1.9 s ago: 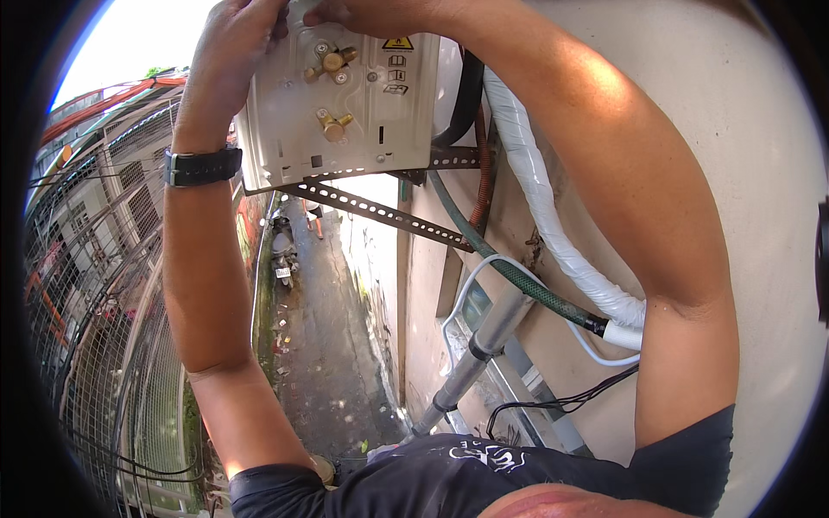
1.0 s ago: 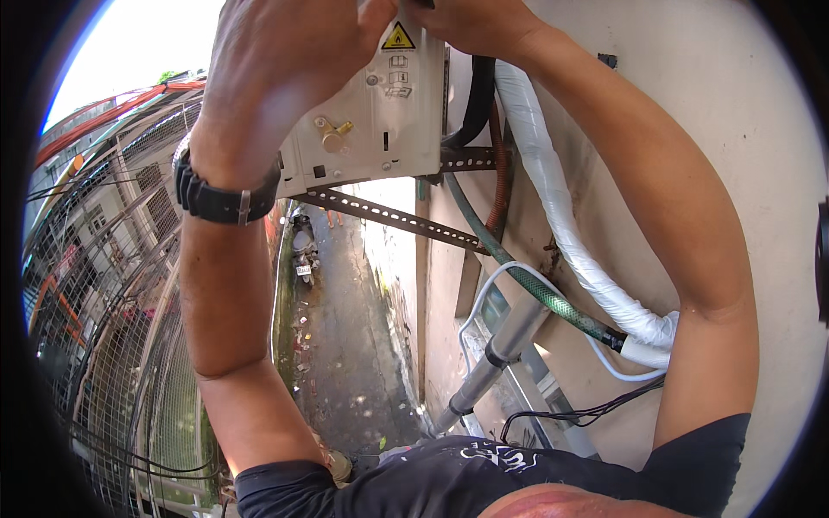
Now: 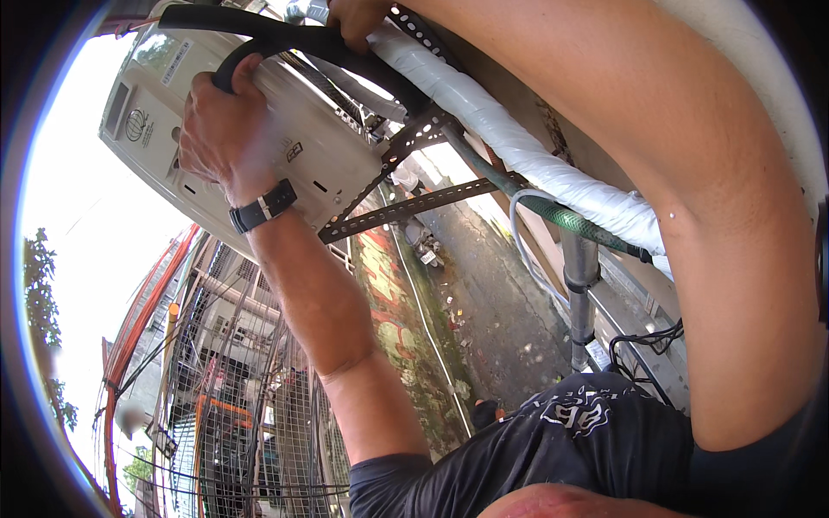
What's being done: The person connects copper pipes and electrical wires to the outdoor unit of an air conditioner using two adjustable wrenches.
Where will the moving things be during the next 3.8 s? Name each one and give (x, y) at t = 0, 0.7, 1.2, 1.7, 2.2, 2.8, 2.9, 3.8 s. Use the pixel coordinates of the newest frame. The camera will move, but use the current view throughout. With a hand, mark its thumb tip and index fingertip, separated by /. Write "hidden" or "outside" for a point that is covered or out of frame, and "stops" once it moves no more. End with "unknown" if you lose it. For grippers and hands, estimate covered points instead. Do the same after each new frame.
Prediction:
thicker copper pipe with black insulation: (253, 49) (301, 62) (294, 56) (288, 50) (291, 43) (253, 81) (252, 83) (228, 115)
left hand: (256, 53)/(218, 84) (269, 66)/(229, 82) (288, 56)/(249, 73) (303, 50)/(250, 74) (298, 59)/(252, 65) (252, 98)/(227, 116) (255, 99)/(231, 125) (240, 139)/(215, 110)
right hand: (375, 45)/(352, 30) (347, 78)/(303, 45) (356, 55)/(342, 39) (361, 68)/(334, 50) (308, 63)/(283, 52) (305, 61)/(301, 62) (299, 67)/(285, 61) (269, 103)/(272, 84)

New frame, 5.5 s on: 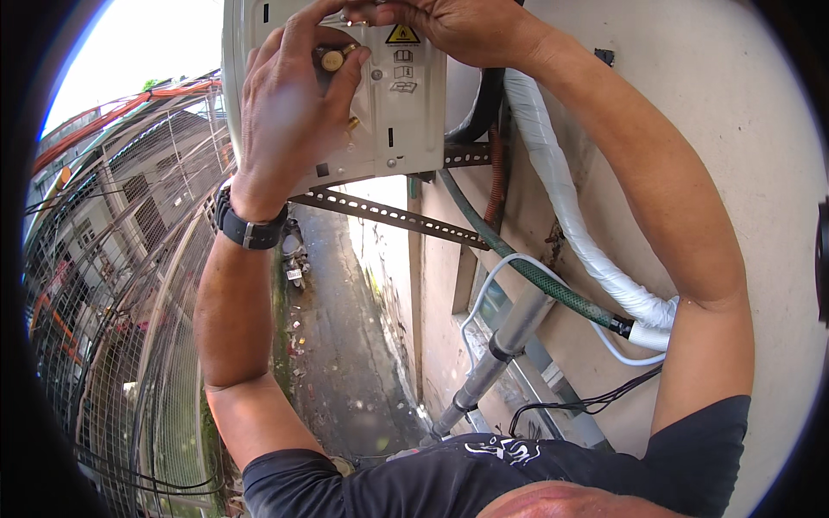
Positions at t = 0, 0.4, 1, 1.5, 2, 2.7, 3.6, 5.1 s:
thicker copper pipe with black insulation: (356, 18) (347, 19) (332, 21) (330, 47) (372, 37) (361, 28) (373, 23) (401, 28)
left hand: (364, 52)/(343, 3) (357, 47)/(356, 24) (501, 133)/(457, 102) (500, 96)/(484, 76) (507, 93)/(509, 90) (496, 93)/(472, 60) (341, 54)/(345, 30) (361, 46)/(360, 35)
right hand: (366, 15)/outside (383, 21)/(367, 7) (357, 23)/(340, 5) (351, 33)/(324, 15) (378, 41)/(357, 35) (365, 34)/(360, 33) (397, 29)/(382, 16) (415, 15)/outside

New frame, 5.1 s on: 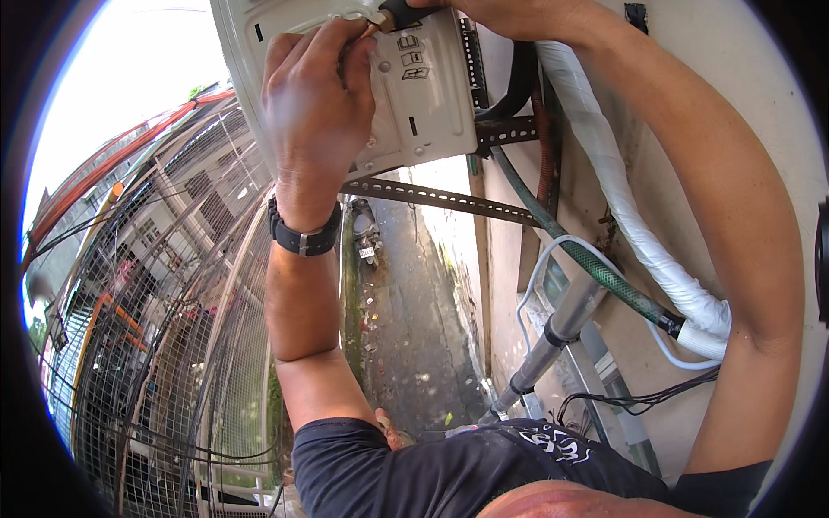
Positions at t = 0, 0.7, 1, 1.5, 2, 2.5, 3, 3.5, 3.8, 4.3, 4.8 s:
thicker copper pipe with black insulation: (404, 12) (414, 6) (411, 6) (412, 5) (415, 4) (390, 22) (373, 38) (383, 37) (378, 32) (395, 22) (436, 0)
left hand: (364, 38)/(361, 28) (398, 39)/(370, 2) (371, 48)/(344, 27) (395, 30)/(359, 15) (387, 50)/(348, 30) (362, 48)/(309, 24) (375, 100)/(321, 71) (377, 106)/(326, 74) (374, 109)/(329, 78) stops
right hand: outside (407, 2)/outside (408, 4)/outside outside outside (380, 40)/outside (376, 51)/(328, 23) (365, 52)/(339, 33) (363, 47)/(341, 27) (363, 47)/(343, 30) (356, 44)/(346, 26)

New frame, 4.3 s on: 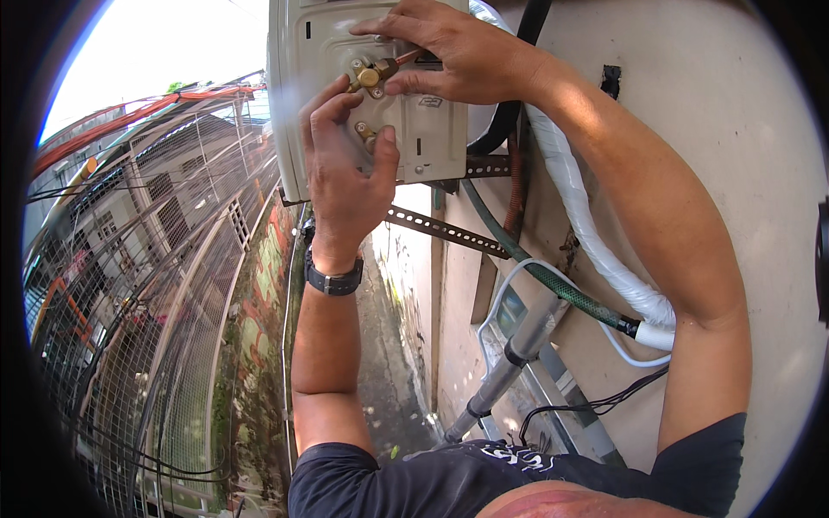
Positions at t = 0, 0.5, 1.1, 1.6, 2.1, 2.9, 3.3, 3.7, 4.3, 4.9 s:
thicker copper pipe with black insulation: (425, 56) (462, 45) (502, 37) (495, 35) (490, 43) stops
thinner copper pipe with black insulation: (535, 19) (535, 19) (535, 19) (535, 19) (531, 24) outside (531, 19) (530, 66) (453, 39) (434, 51)
left hand: (386, 129)/(358, 92) (384, 130)/(361, 95) (385, 129)/(356, 96) (383, 133)/(362, 98) outside outside outside outside (462, 8)/(420, 4) (369, 72)/(370, 65)
right hand: (388, 70)/(375, 51) (388, 66)/(381, 48) (368, 74)/(350, 66) (386, 90)/(378, 75) (513, 32)/(532, 23) outside outside/(472, 10) (469, 20)/(467, 5) (512, 74)/(495, 38) (508, 67)/(496, 42)

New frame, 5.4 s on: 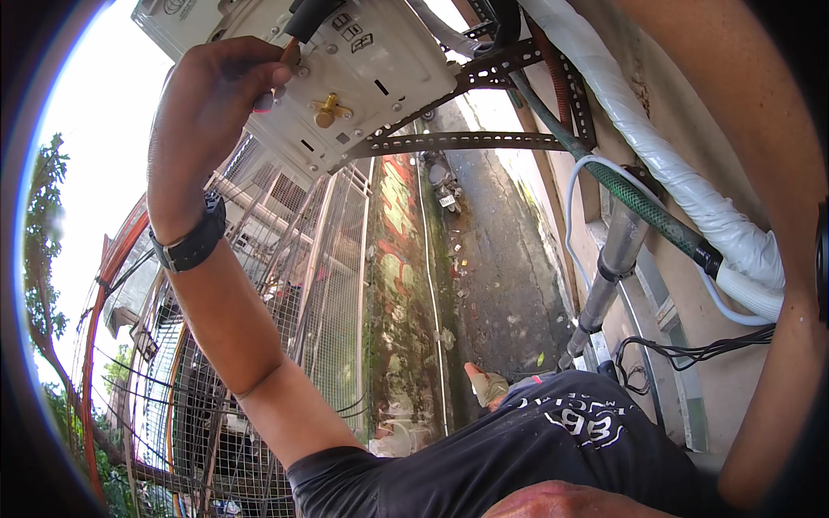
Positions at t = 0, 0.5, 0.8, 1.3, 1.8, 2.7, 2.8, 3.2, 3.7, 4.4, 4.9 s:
thinner copper pipe with black insulation: (315, 13) outside outside (340, 15) (326, 48) (306, 109) outside outside outside outside outside
small red pipe cap: (271, 97) (288, 101) (297, 104) (313, 108) hidden hidden hidden hidden hidden (293, 114) (290, 117)
left hand: (281, 65)/(279, 56) (306, 62)/(295, 66) (309, 68)/(305, 63) (329, 68)/(322, 59) (328, 94)/(321, 85) (329, 118)/(309, 110) (323, 123)/(303, 113) (323, 114)/(307, 104) (314, 109)/(310, 96) (310, 103)/(318, 97) (311, 103)/(317, 99)
right hand: outside outside outside outside (350, 48)/(314, 63) (322, 92)/(314, 80) (314, 107)/(320, 88) (320, 94)/(315, 84) (331, 86)/(311, 81) (320, 95)/(296, 92) (316, 95)/(294, 90)

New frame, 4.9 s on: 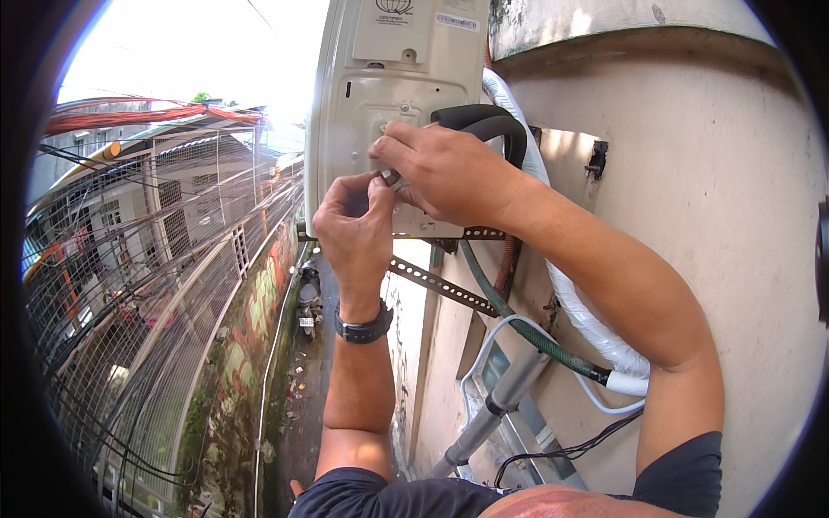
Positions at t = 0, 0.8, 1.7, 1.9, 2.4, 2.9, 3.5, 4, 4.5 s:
thinner copper pipe with black insulation: (492, 127) (481, 129) (467, 129) (467, 129) (467, 129) (431, 152) (446, 147) (437, 152) (419, 167)
beige plastic terminal cover: (391, 26) (391, 26) (391, 26) (390, 20) (366, 15) outside outside hidden hidden
small red pipe cap: (383, 178) (378, 177) (354, 321) (354, 321) hidden hidden hidden hidden hidden
left hand: (379, 178)/(381, 178) (376, 172)/(380, 176) (319, 192)/(317, 162) (343, 100)/(323, 65) (337, 58)/(322, 24) (235, 54)/(180, 30) outside outside (399, 189)/(384, 165)
right hand: (396, 178)/(388, 160) (396, 179)/(395, 161) (420, 33)/(422, 5) outside outside (391, 122)/(368, 90) (433, 129)/(427, 109) (427, 138)/(421, 124) (427, 153)/(412, 151)

